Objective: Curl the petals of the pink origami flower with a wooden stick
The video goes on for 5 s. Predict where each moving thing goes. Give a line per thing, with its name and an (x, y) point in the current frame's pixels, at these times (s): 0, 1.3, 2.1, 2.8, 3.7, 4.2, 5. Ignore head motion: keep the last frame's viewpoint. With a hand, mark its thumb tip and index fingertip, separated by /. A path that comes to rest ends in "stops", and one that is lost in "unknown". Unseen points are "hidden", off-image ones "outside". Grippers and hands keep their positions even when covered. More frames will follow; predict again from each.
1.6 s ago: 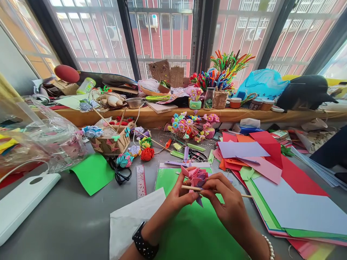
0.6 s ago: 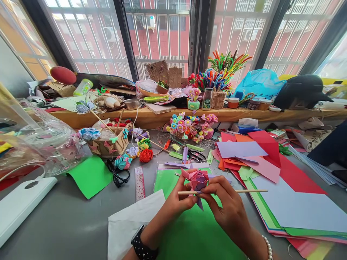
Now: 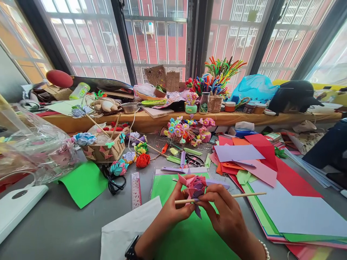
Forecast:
pink and purple origami flower: (196, 188) (193, 195) (191, 204) (186, 194) (194, 182) (192, 182) (198, 195)
wooden stick: (220, 197) (221, 212) (226, 194) (221, 191) (228, 191) (227, 195) (221, 207)
left hand: (197, 205)/(194, 178) (197, 211)/(193, 183) (190, 227)/(193, 189) (188, 215)/(187, 182) (185, 187)/(184, 172) (194, 202)/(197, 196) (198, 206)/(201, 201)
right hand: (202, 199)/(201, 202) (202, 205)/(200, 207) (217, 188)/(208, 183) (210, 192)/(209, 187) (217, 184)/(212, 188) (213, 186)/(208, 192) (203, 196)/(202, 202)

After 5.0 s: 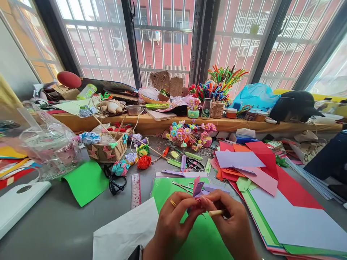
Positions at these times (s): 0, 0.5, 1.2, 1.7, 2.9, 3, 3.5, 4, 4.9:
pink and purple origami flower: (198, 199) (195, 203) (197, 198) (196, 198) (200, 201) (201, 205) (200, 218) (201, 242) (200, 242)
wooden stick: (221, 212) (218, 215) (219, 220) (220, 222) (225, 214) (225, 215) (227, 219) (225, 219) (220, 225)
left hand: (198, 210)/(201, 205) (194, 207)/(196, 203) (191, 208)/(196, 206) (193, 208)/(196, 207) (192, 207)/(198, 212) (194, 208)/(200, 216) (195, 214)/(201, 218) (204, 231)/(200, 227) (203, 230)/(198, 224)
right hand: (203, 200)/(202, 206) (204, 203)/(202, 210) (204, 207)/(202, 213) (204, 209)/(201, 213) (206, 207)/(197, 200) (206, 206)/(197, 202) (205, 211)/(205, 215) (203, 223)/(205, 224) (204, 229)/(204, 224)

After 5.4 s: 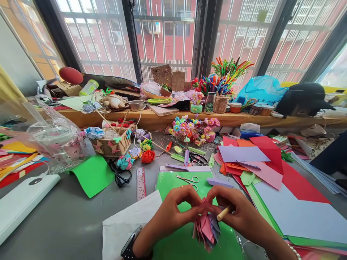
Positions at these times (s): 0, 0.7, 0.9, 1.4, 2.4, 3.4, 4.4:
pink and purple origami flower: (206, 224) (203, 213) (203, 214) (202, 212) (201, 206) (202, 206) (203, 212)
wooden stick: (227, 210) (227, 207) (227, 206) (225, 202) (227, 207) (226, 206) (224, 204)
left hand: (206, 208)/(202, 212) (200, 202)/(199, 203) (200, 202)/(200, 202) (200, 202)/(198, 204) (194, 200)/(200, 202) (194, 196)/(198, 200) (197, 202)/(198, 203)
right hand: (205, 208)/(208, 210) (212, 198)/(208, 204) (213, 198)/(209, 203) (211, 203)/(203, 199) (210, 199)/(206, 204) (210, 197)/(205, 202) (210, 200)/(205, 201)

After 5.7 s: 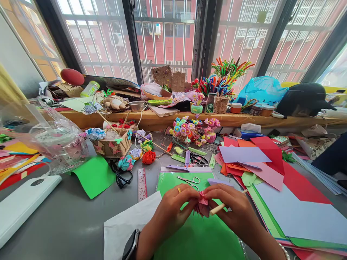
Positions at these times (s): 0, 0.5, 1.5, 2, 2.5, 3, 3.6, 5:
pink and purple origami flower: (203, 206) (202, 207) (201, 206) (203, 207) (201, 208) (199, 215) (196, 215) (199, 193)
wooden stick: (229, 202) (229, 204) (227, 206) (227, 203) (227, 205) (229, 210) (230, 218) (230, 200)
left hand: (197, 199)/(201, 200) (197, 198)/(201, 201) (194, 196)/(200, 197) (196, 197)/(200, 199) (195, 198)/(199, 200) (197, 201)/(200, 188) (201, 197)/(197, 198) (207, 209)/(202, 186)
right hand: (207, 200)/(204, 200) (209, 201)/(204, 203) (209, 199)/(206, 206) (209, 198)/(204, 202) (208, 200)/(204, 205) (206, 204)/(204, 211) (206, 208)/(201, 208) (215, 194)/(210, 190)

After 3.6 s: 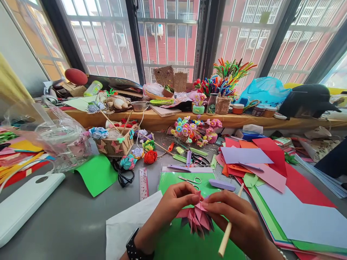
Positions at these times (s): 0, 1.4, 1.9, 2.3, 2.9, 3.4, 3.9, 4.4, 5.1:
pink and purple origami flower: (198, 215) (201, 194) (201, 198) (202, 198) (202, 197) (202, 195) (200, 191) (199, 196) (196, 189)
wooden stick: (232, 219) (232, 201) (228, 198) (227, 197) (233, 201) (234, 200) (229, 204) (229, 198) (223, 199)
left hand: (203, 197)/(198, 198) (208, 210)/(204, 186) (209, 214)/(205, 190) (208, 215)/(205, 192) (209, 209)/(204, 192) (209, 209)/(204, 190) (205, 201)/(200, 183) (195, 187)/(193, 181) (194, 192)/(192, 174)
right hand: (208, 208)/(202, 208) (217, 194)/(212, 190) (219, 196)/(206, 187) (215, 195)/(206, 192) (214, 196)/(205, 195) (215, 195)/(206, 193) (220, 200)/(206, 188) (216, 196)/(205, 188) (209, 198)/(206, 198)

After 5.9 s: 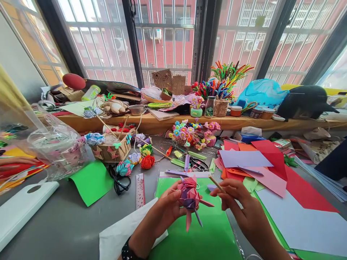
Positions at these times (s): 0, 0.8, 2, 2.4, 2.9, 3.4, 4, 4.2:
pink and purple origami flower: (189, 196) (195, 209) (200, 192) stops
wooden stick: (227, 195) (216, 215) (230, 206) (229, 207) (229, 211) (230, 209) (220, 208) (221, 206)
left hand: (183, 191)/(192, 183) (191, 192)/(200, 194) (197, 203)/(202, 201) (195, 203)/(200, 203) (197, 203)/(203, 205) (198, 206)/(200, 195) (205, 216)/(196, 177) (206, 209)/(200, 184)
right hand: (223, 192)/(218, 187) (207, 219)/(204, 212) (205, 202)/(203, 207) (202, 206)/(203, 208) (202, 202)/(202, 209) (204, 199)/(204, 206) (206, 203)/(205, 209) (209, 201)/(206, 206)

